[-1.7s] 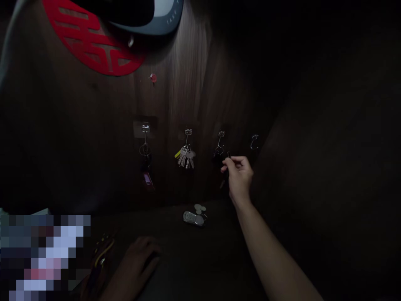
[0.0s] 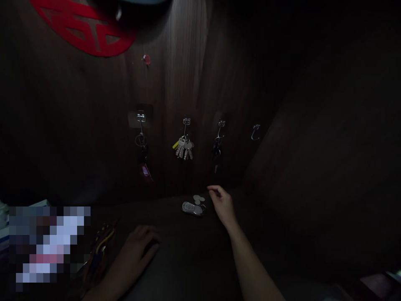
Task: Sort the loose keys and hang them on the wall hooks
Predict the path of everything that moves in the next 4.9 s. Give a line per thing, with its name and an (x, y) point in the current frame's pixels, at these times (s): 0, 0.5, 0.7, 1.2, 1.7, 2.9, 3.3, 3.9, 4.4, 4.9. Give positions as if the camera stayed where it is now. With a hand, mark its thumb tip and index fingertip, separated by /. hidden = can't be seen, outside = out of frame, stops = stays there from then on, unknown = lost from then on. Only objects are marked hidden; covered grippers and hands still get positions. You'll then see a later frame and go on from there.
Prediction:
key ring with silver fob: (193, 207) (193, 207) (193, 208) (193, 209) (188, 207) (153, 235) (153, 239) (183, 215) (216, 176) (224, 152)
left hand: (157, 245)/(161, 245) (157, 245)/(162, 244) (157, 245)/(161, 245) (158, 245)/(162, 245) (157, 243)/(162, 243) (149, 224)/(150, 235) (152, 227)/(150, 241) (160, 246)/(164, 249) stops
right hand: (211, 190)/(207, 189) (206, 206)/(205, 208) (205, 208)/(203, 209) (207, 214)/(206, 214) (200, 195)/(197, 192) (165, 217)/(161, 219) (159, 228)/(157, 229) (187, 197)/(187, 199) (224, 160)/(222, 160) (228, 134)/(227, 135)

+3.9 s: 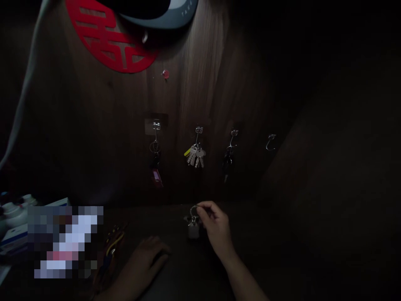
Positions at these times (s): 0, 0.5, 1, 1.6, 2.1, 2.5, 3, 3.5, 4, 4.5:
key ring with silver fob: (193, 225) (228, 187) (236, 162) (231, 167) stops
blue key fob on yellow cord: hidden hidden hidden hidden hidden hidden hidden hidden (180, 243) (200, 227)
brass key on brown cord: hidden hidden hidden hidden hidden hidden hidden hidden (175, 266) (188, 254)
keys on beaded multicolored cords: (111, 251) (111, 251) (111, 251) (111, 251) (111, 251) (111, 251) (111, 251) (140, 250) (166, 249) (141, 241)
left hand: (167, 256)/(172, 260) (168, 256)/(172, 261) (167, 257)/(172, 261) (168, 257)/(172, 260) (166, 257)/(172, 261) (165, 258)/(171, 261) (157, 265)/(166, 262) unknown
right hand: (198, 207)/(197, 209) (237, 171)/(235, 170) (242, 143)/(239, 145) (241, 163)/(236, 160) (233, 192)/(230, 187) (205, 209)/(200, 207) (191, 224)/(185, 225) (191, 224)/(185, 225) (182, 235)/(172, 230) (205, 213)/(201, 212)

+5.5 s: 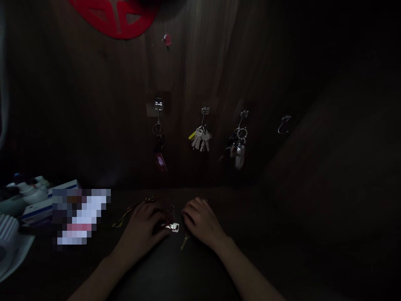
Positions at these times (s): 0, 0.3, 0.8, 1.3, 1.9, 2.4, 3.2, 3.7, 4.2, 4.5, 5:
key on red cord: (172, 227) (168, 226) (174, 225) (174, 226) (190, 218) (291, 144) (278, 147) stops
blue key fob on yellow cord: (208, 213) (209, 214) (209, 214) (209, 214) (209, 214) (209, 214) (209, 214) (209, 214) (216, 216) stops
brass key on brown cord: (187, 237) (199, 223) (199, 223) (199, 223) (199, 223) (199, 223) (199, 223) (199, 223) (199, 223) (199, 223) (211, 222)
left hand: (166, 226)/(167, 220) (162, 218)/(166, 220) (169, 226)/(174, 220) (169, 221)/(171, 225) (171, 225)/(175, 220) (170, 229)/(180, 222) (201, 227)/(207, 221) (200, 225)/(206, 212) (188, 219)/(196, 210) (186, 217)/(192, 213) (174, 203)/(175, 196)
right hand: (185, 215)/(181, 216) (171, 231)/(172, 225) (178, 222)/(176, 223) (176, 227)/(175, 224) (186, 209)/(187, 211) (300, 137)/(296, 140) (287, 145)/(281, 144) (245, 185)/(243, 183) (222, 217)/(217, 210) (228, 217)/(224, 216) (223, 213)/(213, 201)

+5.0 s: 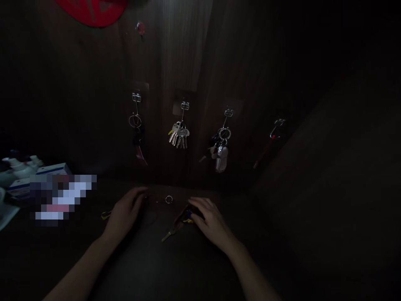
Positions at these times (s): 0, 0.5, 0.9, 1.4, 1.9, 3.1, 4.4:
key on red cord loop: (147, 217) (142, 218) (153, 217) (168, 226) (199, 218) (277, 144) (265, 151)
blue key fob on yellow cord: (190, 217) (196, 220) (202, 223) (213, 227) stops
brass key on brown cord: (179, 222) (191, 220) stops
keys on beaded multicolored cords: (119, 210) (127, 208) (121, 211) (143, 252) (143, 254) (155, 208) (148, 251)
left hand: (143, 196)/(148, 190) (139, 209)/(138, 211) (150, 209)/(149, 215) (169, 214)/(164, 221) (170, 217)/(173, 230) (172, 224)/(171, 236) (170, 225)/(171, 234)
right hand: (193, 215)/(187, 201) (192, 215)/(190, 217) (188, 214)/(183, 216) (178, 223)/(171, 208) (203, 202)/(203, 209) (285, 130)/(282, 135) (253, 179)/(253, 174)

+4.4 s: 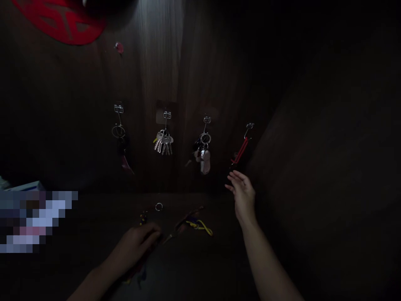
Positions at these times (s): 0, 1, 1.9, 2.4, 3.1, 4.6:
blue key fob on yellow cord: (199, 226) (197, 224) (199, 217) (173, 224) (168, 229) (249, 153)
keys on beaded multicolored cords: (138, 259) (124, 235) stops
left hand: (160, 231)/(162, 241) (124, 203)/(126, 202) (156, 229)/(164, 224) (169, 236)/(170, 218) (167, 226)/(173, 225) (175, 236)/(178, 238)
right hand: (233, 177)/(234, 173) (198, 218)/(197, 219) (200, 209)/(199, 215) (175, 219)/(174, 220) (173, 218)/(171, 212) (249, 140)/(249, 142)

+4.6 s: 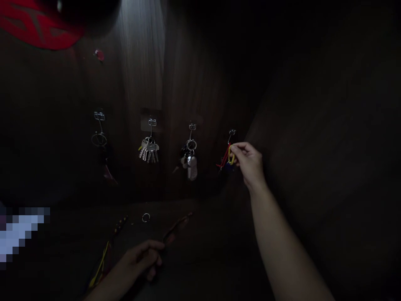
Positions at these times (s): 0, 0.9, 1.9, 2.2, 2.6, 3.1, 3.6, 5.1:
brass key on brown cord: (177, 227) (177, 227) (177, 227) (174, 227) (171, 227) (160, 238) (151, 235) (242, 154)
left hand: (162, 249)/(166, 250) (162, 251)/(166, 251) (160, 255)/(164, 253) (154, 245)/(159, 244) (145, 233)/(148, 229) (154, 248)/(158, 232) (148, 235)/(156, 239) (153, 243)/(157, 249)
right hand: (231, 146)/(231, 148) (231, 148)/(230, 148) (194, 203)/(192, 202) (187, 215)/(180, 215) (186, 218)/(184, 219) (162, 234)/(161, 243) (163, 227)/(160, 227) (243, 147)/(242, 150)

